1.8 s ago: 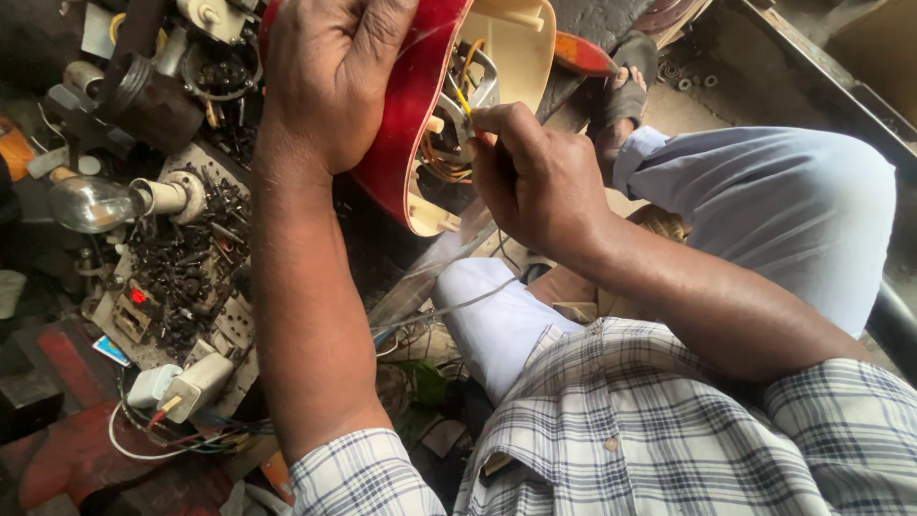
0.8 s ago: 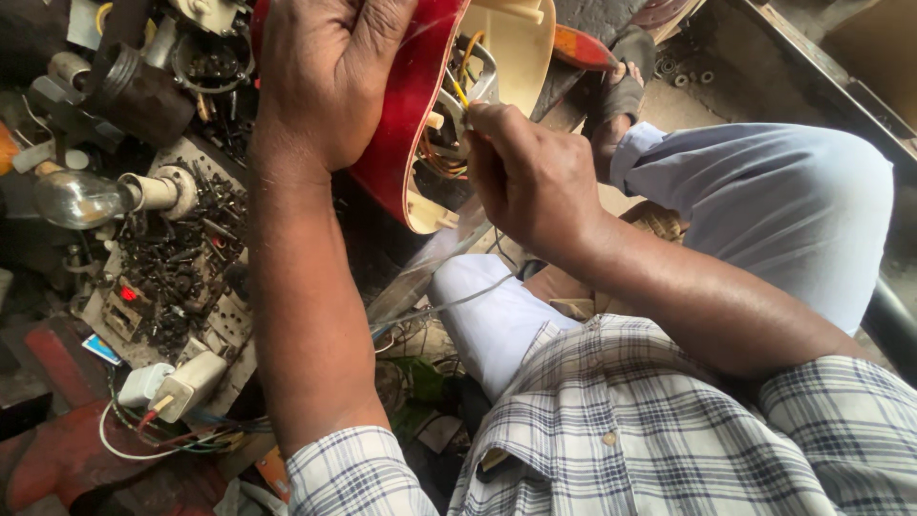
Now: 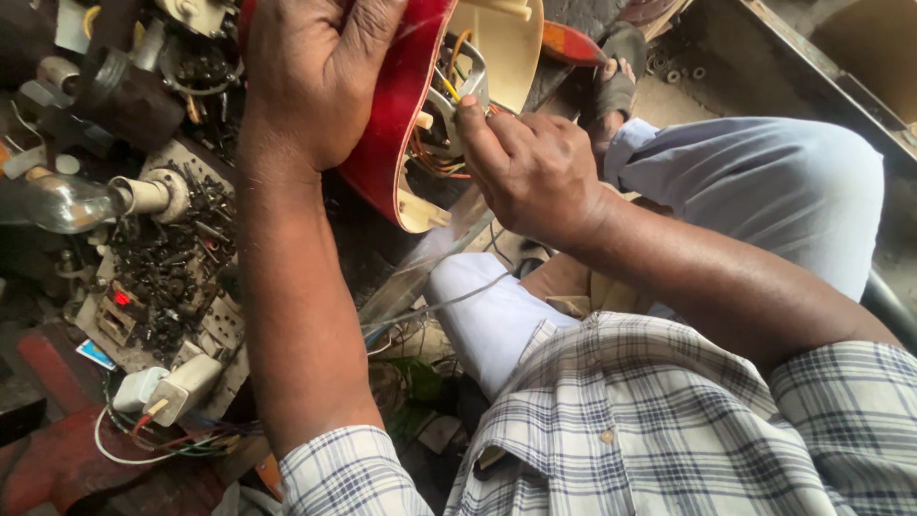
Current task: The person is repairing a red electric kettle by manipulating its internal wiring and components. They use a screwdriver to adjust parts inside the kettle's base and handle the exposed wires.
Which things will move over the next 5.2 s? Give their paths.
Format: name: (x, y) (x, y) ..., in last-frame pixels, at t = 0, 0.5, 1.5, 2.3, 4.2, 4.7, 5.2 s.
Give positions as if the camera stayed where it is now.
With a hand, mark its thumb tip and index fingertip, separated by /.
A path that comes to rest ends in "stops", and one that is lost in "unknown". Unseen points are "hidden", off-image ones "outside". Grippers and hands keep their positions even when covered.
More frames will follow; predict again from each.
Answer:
red kettle body with exposed wiring: (426, 90) (413, 71) (380, 90) (372, 127) hidden (450, 120) (450, 120)
small yellow-shaft screwdriver with red handle: (464, 109) (452, 93) (413, 114) (454, 134) (598, 124) (603, 151) (607, 156)
left hand: outside/(402, 15) outside outside (298, 49)/outside unknown
right hand: (473, 153)/(468, 98) (473, 140)/(452, 77) (417, 142)/(421, 112) (458, 166)/(461, 127) (603, 138)/(602, 115) (607, 159)/(604, 141) (611, 163)/(605, 147)

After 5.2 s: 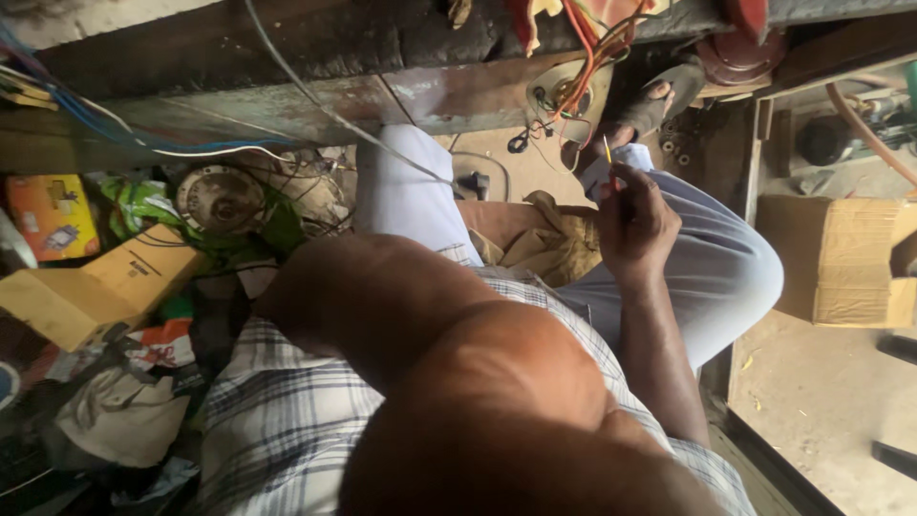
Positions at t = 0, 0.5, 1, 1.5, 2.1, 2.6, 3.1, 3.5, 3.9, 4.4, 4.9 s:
red kettle body with exposed wiring: (559, 11) (559, 11) (559, 11) (559, 11) outside outside outside outside outside outside outside
small yellow-shaft screwdriver with red handle: (612, 172) (606, 173) (597, 175) (607, 169) (594, 162) (573, 150) (526, 159) (506, 179) (448, 136) hidden hidden
left hand: (585, 496)/(585, 473) outside outside/(560, 488) (693, 29)/outside outside outside unknown
right hand: (609, 181)/(619, 163) (606, 187)/(615, 171) (595, 192)/(608, 176) (602, 171)/(613, 148) (587, 165)/(594, 148) (559, 134)/(566, 132) (517, 152)/(529, 146) (504, 190)/(511, 166) (477, 174)/(475, 138) (532, 92)/(531, 45) (524, 126)/(524, 79)

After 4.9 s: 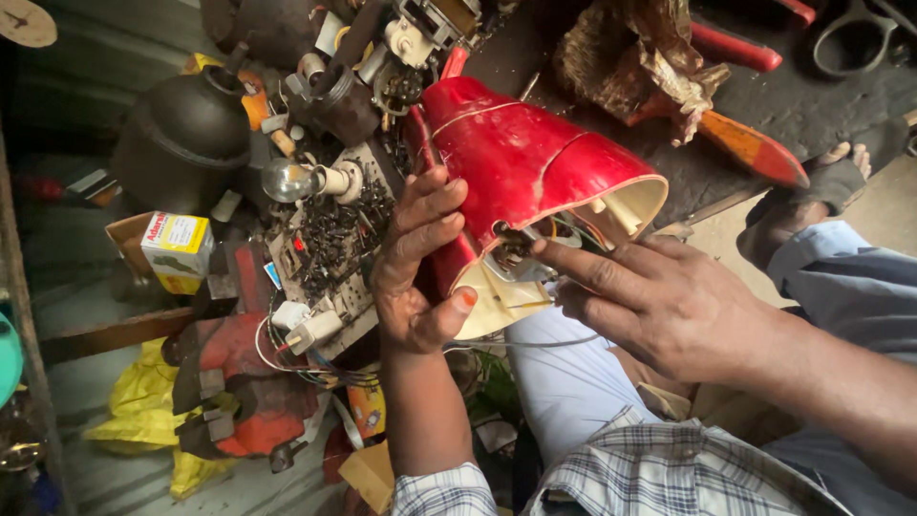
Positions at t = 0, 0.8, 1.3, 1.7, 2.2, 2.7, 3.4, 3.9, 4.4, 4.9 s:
red kettle body with exposed wiring: (523, 186) (525, 189) (521, 193) (519, 190) (519, 188) (520, 194) (489, 190) (496, 197) (487, 214) (506, 193)
small yellow-shaft screwdriver with red handle: hidden (573, 265) (551, 265) (548, 261) (546, 261) (552, 266) (594, 54) stops
green-handled screwdriver: hidden hidden hidden hidden hidden hidden hidden hidden outside (890, 90)
left hand: (466, 293)/(459, 219) (469, 289)/(461, 215) (470, 287)/(460, 213) (475, 292)/(466, 219) (471, 293)/(461, 220) (472, 288)/(461, 216) (492, 273)/(479, 200) (484, 273)/(478, 201) (482, 265)/(485, 188) (478, 269)/(480, 194)
right hand: (604, 337)/(587, 299) (591, 294)/(597, 266) (566, 292)/(571, 271) (564, 286)/(566, 265) (562, 293)/(564, 265) (581, 300)/(583, 276) outside outside (737, 36)/outside (859, 162)/(887, 113)

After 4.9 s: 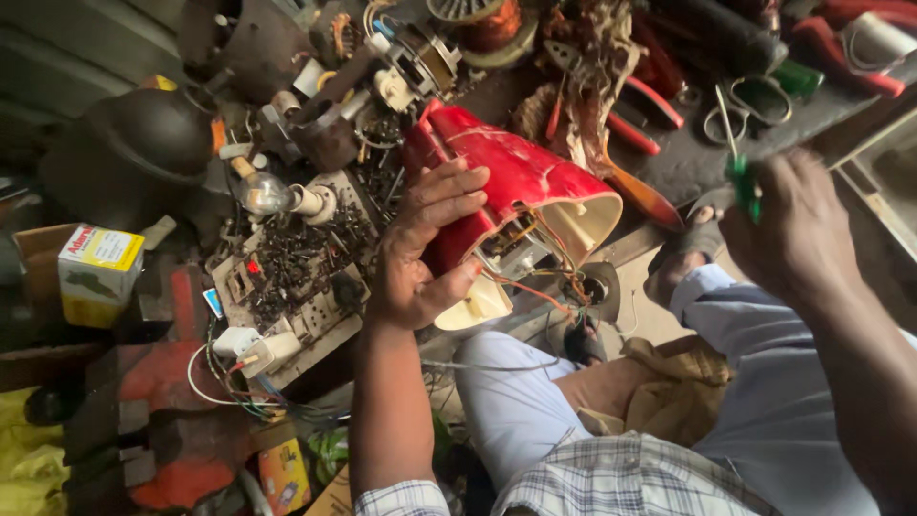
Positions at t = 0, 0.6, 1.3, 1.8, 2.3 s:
red kettle body with exposed wiring: (504, 198) (513, 198) (512, 196) (520, 191) (527, 189)
green-handled screwdriver: (738, 161) (583, 285) (558, 271) (552, 271) (565, 273)
left hand: (471, 267)/(480, 200) (477, 258)/(480, 198) (476, 258)/(478, 198) (468, 249)/(476, 165) (495, 245)/(487, 161)
right hand: (726, 207)/(738, 175) (599, 322)/(591, 267) (574, 300)/(563, 246) (569, 290)/(561, 256) (576, 295)/(574, 257)

